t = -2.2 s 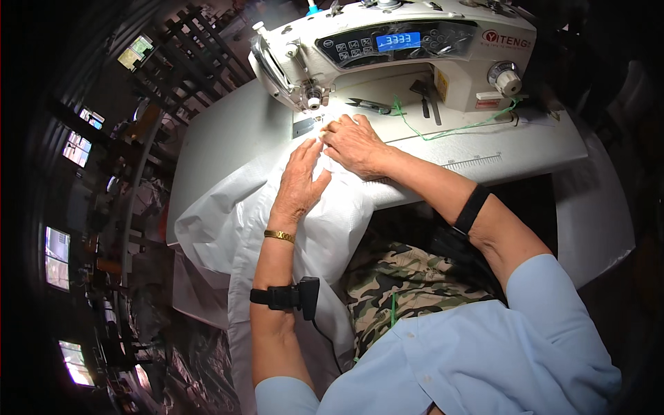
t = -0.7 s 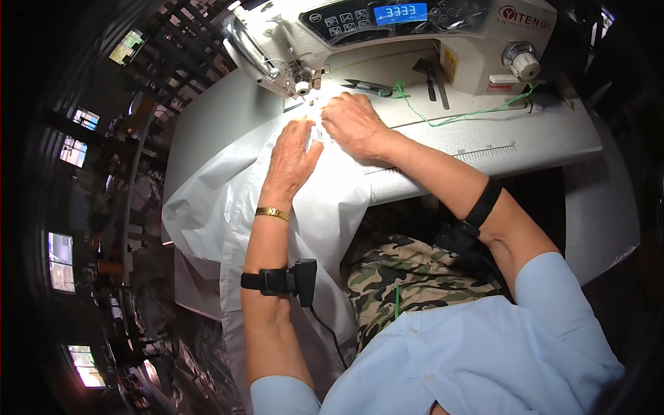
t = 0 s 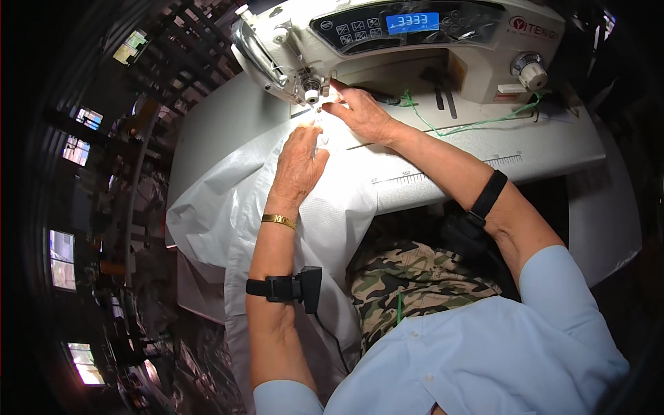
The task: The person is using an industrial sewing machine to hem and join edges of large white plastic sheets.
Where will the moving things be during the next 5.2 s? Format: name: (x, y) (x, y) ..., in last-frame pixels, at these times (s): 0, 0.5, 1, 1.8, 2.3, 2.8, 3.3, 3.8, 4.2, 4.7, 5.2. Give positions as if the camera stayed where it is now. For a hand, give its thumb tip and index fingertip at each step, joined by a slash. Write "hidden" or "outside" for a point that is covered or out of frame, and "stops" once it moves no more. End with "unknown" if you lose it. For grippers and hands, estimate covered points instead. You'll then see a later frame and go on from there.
large white plastic sheet: (282, 226) (282, 222) (281, 229) (285, 231) (287, 246) (275, 267) (260, 271) (284, 266) (285, 283) (286, 276) (285, 285)
left hand: (320, 150)/(319, 132) (321, 145)/(319, 127) (318, 151)/(321, 133) (319, 154)/(322, 139) (325, 245)/(313, 227) (327, 323)/(301, 330) (198, 377)/(190, 372) (190, 303)/(182, 294) (352, 297)/(350, 291) (337, 290)/(326, 289) (227, 264)/(234, 264)
right hand: (322, 110)/(327, 93) (328, 98)/(327, 81) (328, 95)/(329, 94) (327, 107)/(335, 88) (395, 215)/(386, 208) (367, 222)/(356, 222) (349, 283)/(343, 272) (419, 261)/(421, 264) (363, 264)/(358, 255) (342, 337)/(334, 333) (324, 199)/(329, 178)

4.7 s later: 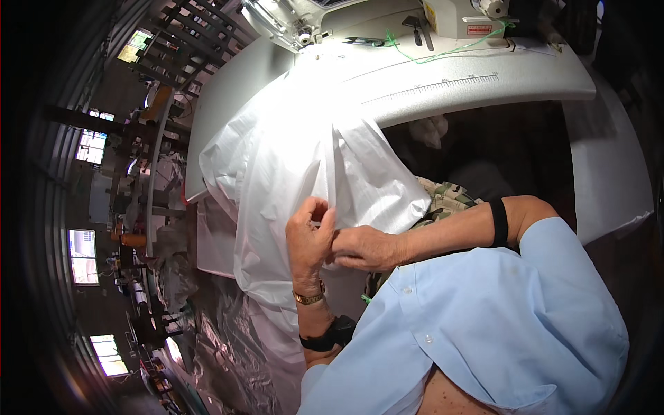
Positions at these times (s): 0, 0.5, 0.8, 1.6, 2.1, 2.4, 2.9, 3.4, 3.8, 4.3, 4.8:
large white plastic sheet: (290, 202) (289, 209) (285, 211) (288, 209) (289, 213) (289, 220) (292, 214) (292, 219) (285, 222) (281, 213) (250, 193)
left hand: (335, 208)/(326, 209) (234, 176)/(241, 177) (245, 162)/(244, 163) (300, 203)/(296, 211) (335, 206)/(328, 214) (340, 210)/(332, 216) (342, 207)/(347, 216) (340, 204)/(340, 213) (349, 208)/(346, 209) (328, 213)/(327, 213) (283, 193)/(284, 194)
right hand: (340, 258)/(334, 257) (320, 125)/(327, 113) (304, 140)/(299, 138) (350, 262)/(360, 257) (355, 218)/(370, 221) (351, 226)/(356, 227) (363, 245)/(363, 237) (411, 192)/(421, 179) (368, 232)/(377, 224) (348, 251)/(348, 243) (263, 204)/(264, 202)

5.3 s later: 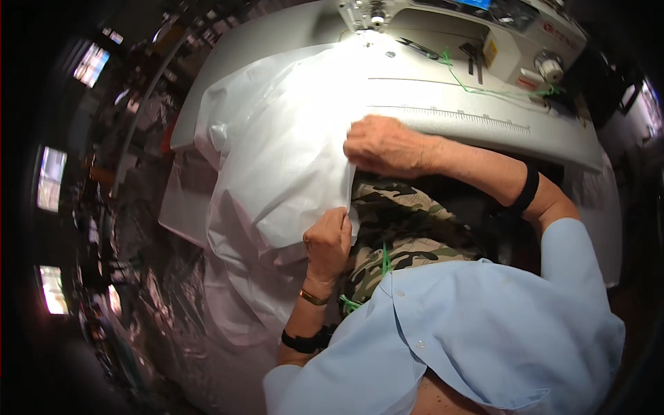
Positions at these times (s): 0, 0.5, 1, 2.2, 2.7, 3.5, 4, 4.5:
large white plastic sheet: (275, 187) (270, 220) (267, 222) (278, 184) (282, 167) (271, 139) (277, 176) (215, 162)
left hand: (344, 218)/(345, 213) (346, 220)/(338, 199) (349, 206)/(340, 201) (351, 206)/(354, 201) (353, 177)/(348, 183) (369, 78)/(363, 80) (310, 254)/(297, 246) (105, 204)/(87, 215)
right hand: (358, 167)/(360, 159) (355, 147)/(355, 141) (362, 156)/(361, 146) (357, 93)/(369, 72) (361, 94)/(378, 75) (375, 76)/(374, 72) (380, 103)/(379, 94) (350, 171)/(360, 168)

